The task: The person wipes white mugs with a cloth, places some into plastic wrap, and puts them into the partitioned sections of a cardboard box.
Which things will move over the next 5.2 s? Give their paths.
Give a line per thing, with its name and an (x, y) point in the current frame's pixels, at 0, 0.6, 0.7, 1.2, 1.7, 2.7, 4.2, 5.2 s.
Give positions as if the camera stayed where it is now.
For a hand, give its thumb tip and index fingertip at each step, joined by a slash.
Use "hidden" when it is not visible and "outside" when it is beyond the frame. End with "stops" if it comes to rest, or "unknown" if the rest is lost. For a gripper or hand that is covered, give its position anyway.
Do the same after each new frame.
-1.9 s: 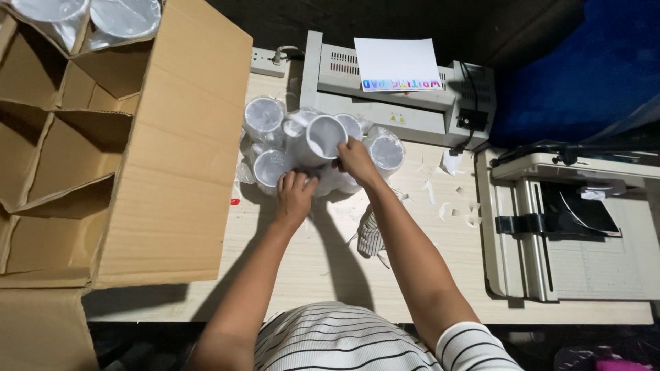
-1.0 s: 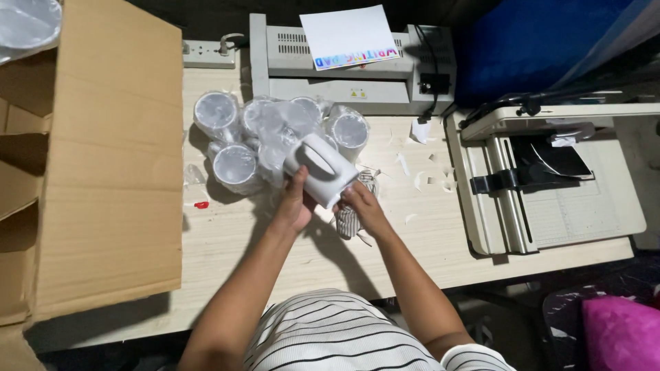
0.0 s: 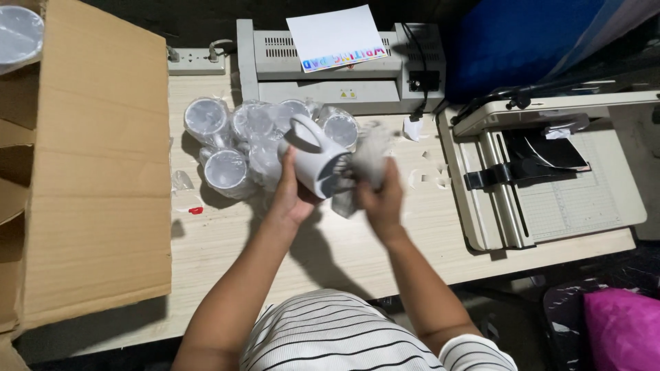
white ceramic mug: (316, 161) (324, 163) (319, 164) (320, 162) (300, 144) (319, 155) (333, 155) (324, 156)
striped cloth: (363, 170) (350, 187) (348, 190) (339, 202) (381, 196) (335, 207) (326, 202) (325, 211)
left hand: (286, 149)/(314, 149) (321, 158)/(304, 144) (316, 156)/(307, 143) (309, 155)/(306, 145) (263, 129)/(288, 131) (293, 145)/(318, 148) (318, 155)/(299, 125) (302, 155)/(311, 140)
right hand: (363, 181)/(368, 162) (311, 183)/(305, 167) (310, 181)/(306, 166) (324, 171)/(318, 165) (383, 180)/(377, 181) (336, 189)/(330, 168) (337, 207)/(320, 160) (372, 185)/(325, 150)

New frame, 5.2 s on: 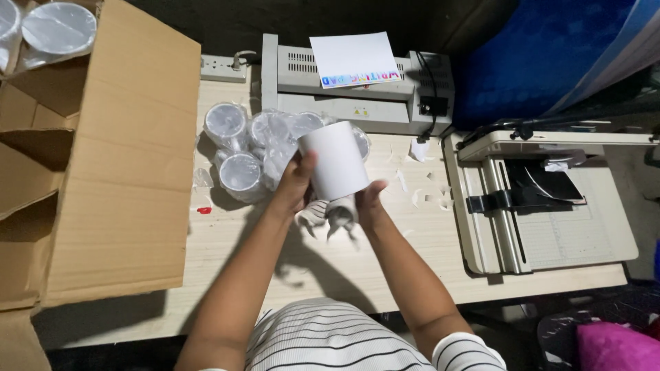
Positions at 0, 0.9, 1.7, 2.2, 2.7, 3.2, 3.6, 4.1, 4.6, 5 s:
white ceramic mug: (333, 161) (315, 151) (336, 153) (343, 152) (343, 153) (312, 131) (335, 161) (345, 156) (362, 172) (358, 166)
striped cloth: (330, 213) (315, 198) (327, 204) (345, 205) (353, 204) (387, 172) (348, 150) (373, 154) (394, 178) (390, 180)
left hand: (313, 157)/(321, 145) (317, 147)/(295, 133) (319, 152)/(296, 137) (313, 154)/(319, 137) (304, 145)/(321, 149) (277, 129)/(284, 123) (320, 157)/(318, 139) (328, 160)/(313, 131) (340, 137)/(327, 109) (330, 135)/(318, 120)
right hand: (379, 191)/(334, 156) (312, 198)/(310, 184) (339, 163)/(331, 154) (344, 158)/(342, 142) (364, 148)/(344, 142) (360, 160)/(349, 146) (345, 177)/(356, 139) (366, 147)/(384, 128) (388, 155)/(398, 142) (391, 154)/(392, 148)

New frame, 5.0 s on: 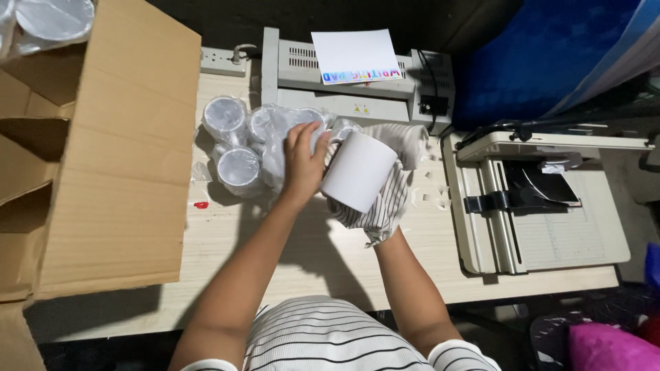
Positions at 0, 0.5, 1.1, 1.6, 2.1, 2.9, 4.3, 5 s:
white ceramic mug: (359, 171) (361, 171) (350, 177) (353, 178) (369, 178) (335, 161) (352, 184) (355, 184)
striped cloth: (390, 185) (390, 178) (385, 169) (376, 159) (393, 180) (379, 170) (386, 179) (390, 177)
left hand: (331, 140)/(319, 124) (368, 207)/(332, 147) (349, 210)/(353, 159) (352, 209)/(347, 162) (370, 217)/(344, 149) (319, 169)/(341, 156) (345, 191)/(341, 162) (356, 190)/(342, 152)
right hand: (392, 160)/(393, 153) (386, 151)/(378, 151) (384, 146)/(375, 144) (378, 163)/(375, 143) (385, 150)/(368, 138) (385, 147)/(369, 143) (403, 158)/(390, 149) (392, 166)/(387, 160)

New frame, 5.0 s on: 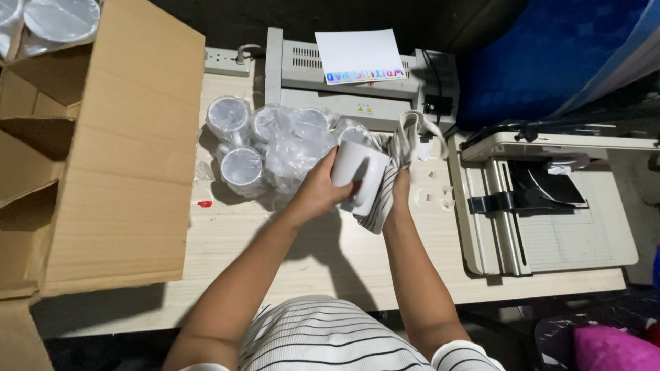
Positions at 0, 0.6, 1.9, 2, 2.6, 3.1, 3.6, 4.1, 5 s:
white ceramic mug: (358, 178) (360, 163) (344, 170) (337, 167) (313, 162) (340, 160) (402, 173) (399, 186) (343, 184)
striped cloth: (393, 173) (388, 183) (374, 196) (368, 193) (368, 192) (346, 229) stops
clear plastic bag: (294, 150) (294, 150) (294, 150) (294, 150) (294, 150) (294, 150) (305, 156) (321, 176) (316, 180)
left hand: (358, 183)/(345, 146) (339, 149)/(343, 143) (342, 166)/(332, 161) (325, 155)/(327, 163) (279, 145)/(318, 154) (314, 150)/(330, 157) (302, 117)/(288, 103) (301, 162)/(327, 134) (368, 216)/(386, 209)
right hand: (395, 162)/(390, 156) (384, 171)/(372, 164) (370, 165)/(358, 160) (367, 167)/(359, 162) (374, 185)/(377, 173) (375, 168)/(367, 147) (401, 174)/(397, 169) (388, 192)/(398, 144) (355, 185)/(374, 160)

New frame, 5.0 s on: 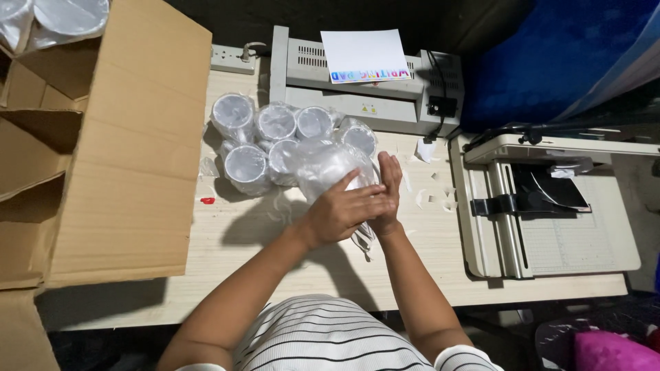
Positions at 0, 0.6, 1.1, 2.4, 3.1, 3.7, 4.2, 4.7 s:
white ceramic mug: (349, 180) (367, 167) (377, 169) (333, 156) (329, 149) (322, 148) (320, 148) (325, 149)
clear plastic bag: (328, 171) (347, 133) (363, 148) (323, 149) (320, 141) (324, 127) (319, 135) (331, 133)
left hand: (373, 213)/(391, 207) (332, 178)/(330, 163) (359, 191)/(356, 186) (318, 114)/(319, 114) (334, 176)/(307, 118) (329, 172)/(311, 119) (328, 151)/(315, 158) (322, 146)/(324, 135)
right hand: (360, 181)/(380, 157) (386, 170)/(383, 161) (382, 163)/(360, 153) (328, 142)/(338, 143) (319, 133)/(330, 135) (371, 95)/(367, 90) (341, 137)/(336, 133) (324, 179)/(331, 139)

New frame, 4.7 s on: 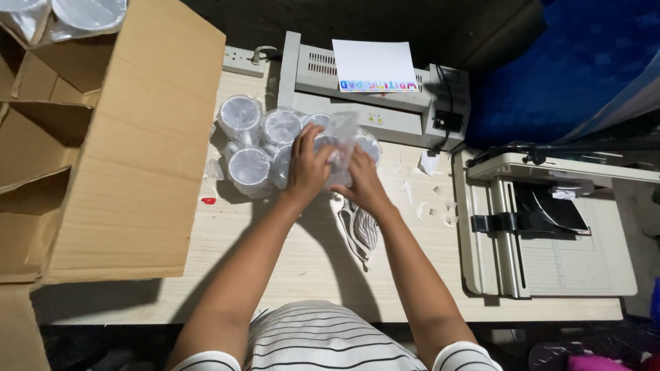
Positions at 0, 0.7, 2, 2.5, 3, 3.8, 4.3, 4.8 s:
white ceramic mug: (330, 160) (331, 158) (333, 147) (320, 119) outside outside outside outside
clear plastic bag: (338, 147) (334, 154) (333, 146) (321, 117) outside outside outside outside
left hand: (327, 157)/(330, 146) (335, 150)/(338, 143) (324, 143)/(323, 124) (307, 102)/(305, 84) outside outside outside outside
right hand: (327, 190)/(336, 151) (331, 180)/(339, 159) (329, 179)/(340, 170) (324, 150)/(336, 137) (10, 40)/(9, 35) outside outside outside

